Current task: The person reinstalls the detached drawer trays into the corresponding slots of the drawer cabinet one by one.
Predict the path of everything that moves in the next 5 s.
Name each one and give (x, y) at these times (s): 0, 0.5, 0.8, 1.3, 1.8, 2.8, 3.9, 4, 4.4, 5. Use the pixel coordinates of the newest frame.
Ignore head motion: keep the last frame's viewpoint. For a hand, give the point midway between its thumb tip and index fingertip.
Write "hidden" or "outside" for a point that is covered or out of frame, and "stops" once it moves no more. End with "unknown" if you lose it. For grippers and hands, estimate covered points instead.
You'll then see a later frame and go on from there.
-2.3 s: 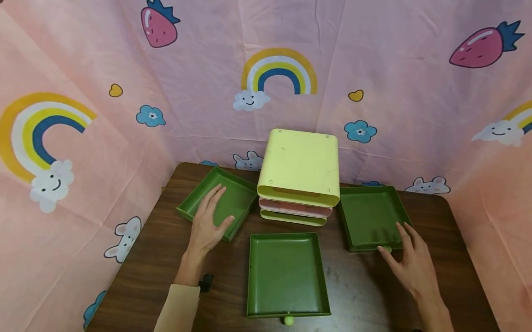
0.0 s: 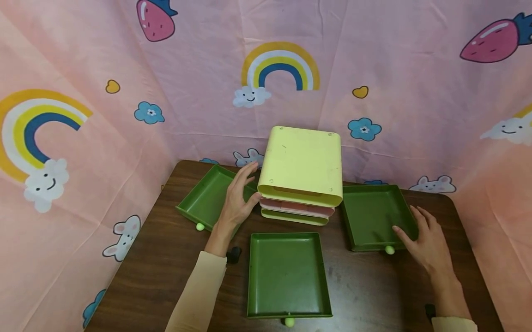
green drawer tray with knob: (378, 217) (378, 217) (378, 217) (378, 217) (379, 218) (383, 217) (393, 222) (393, 223) (395, 225) (402, 228)
left hand: (250, 177) (252, 174) (257, 172) (259, 169) (261, 166) stops
right hand: (395, 216) (398, 215) (397, 217) (397, 218) (395, 219) (401, 221) (414, 230) (414, 231) (418, 233) (428, 240)

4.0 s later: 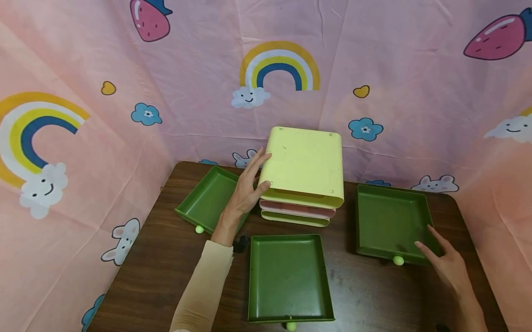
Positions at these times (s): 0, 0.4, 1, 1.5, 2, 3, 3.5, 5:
green drawer tray with knob: (395, 224) (397, 226) (405, 230) (402, 238) (399, 239) (401, 247) (400, 255) (382, 267)
right hand: (417, 233) (421, 235) (431, 241) (428, 251) (426, 257) (430, 271) (430, 279) (413, 290)

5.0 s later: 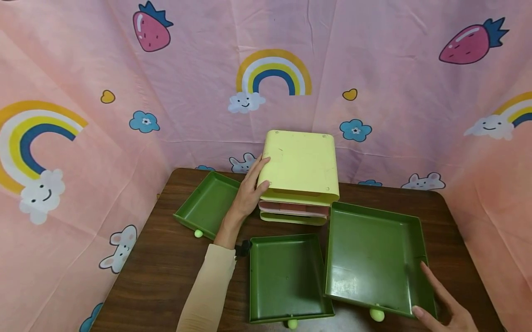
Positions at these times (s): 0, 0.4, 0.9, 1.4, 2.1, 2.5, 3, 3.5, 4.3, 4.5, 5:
green drawer tray with knob: (377, 259) (370, 257) (354, 257) (343, 254) (321, 252) (312, 250) (305, 247) (301, 243) (297, 234) stops
right hand: (407, 280) (400, 278) (382, 279) (371, 278) (350, 275) (340, 271) (332, 266) (326, 261) (323, 252) stops

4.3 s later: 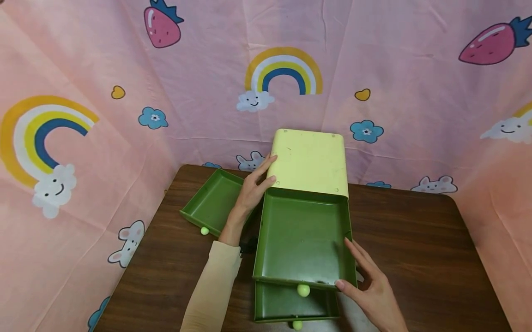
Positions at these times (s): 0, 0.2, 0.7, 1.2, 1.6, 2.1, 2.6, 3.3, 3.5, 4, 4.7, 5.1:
green drawer tray with knob: (305, 236) (305, 234) (304, 232) (303, 229) (304, 226) (304, 223) (305, 220) (304, 216) (305, 215) (305, 212) (306, 208) (306, 205)
right hand: (331, 255) (330, 252) (328, 254) (326, 250) (330, 246) (334, 252) (336, 252) (335, 243) (335, 241) (336, 232) (337, 225) (336, 216)

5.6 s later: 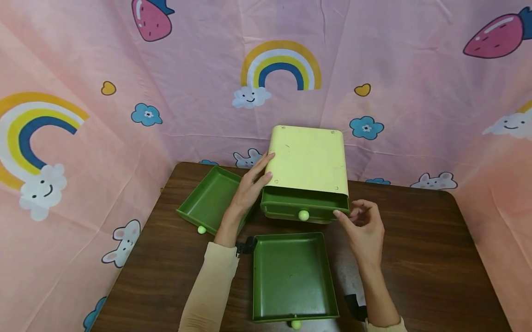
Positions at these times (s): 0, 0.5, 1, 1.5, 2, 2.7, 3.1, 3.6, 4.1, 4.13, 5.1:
right hand: (336, 207) (336, 199) (336, 197) (334, 190) (333, 188) (330, 187) (332, 188) (336, 198) (339, 205) (339, 205) (333, 224)

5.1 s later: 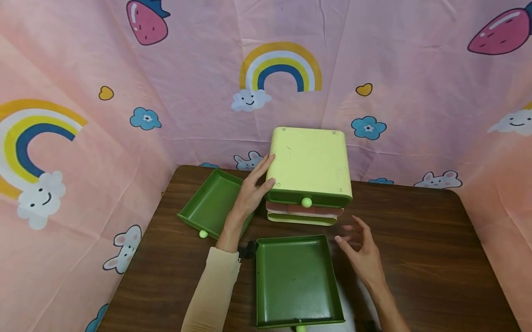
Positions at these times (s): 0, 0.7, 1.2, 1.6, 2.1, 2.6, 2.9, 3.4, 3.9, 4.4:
right hand: (336, 226) (330, 241) (327, 247) (325, 250) (321, 259) (320, 262) (320, 264) stops

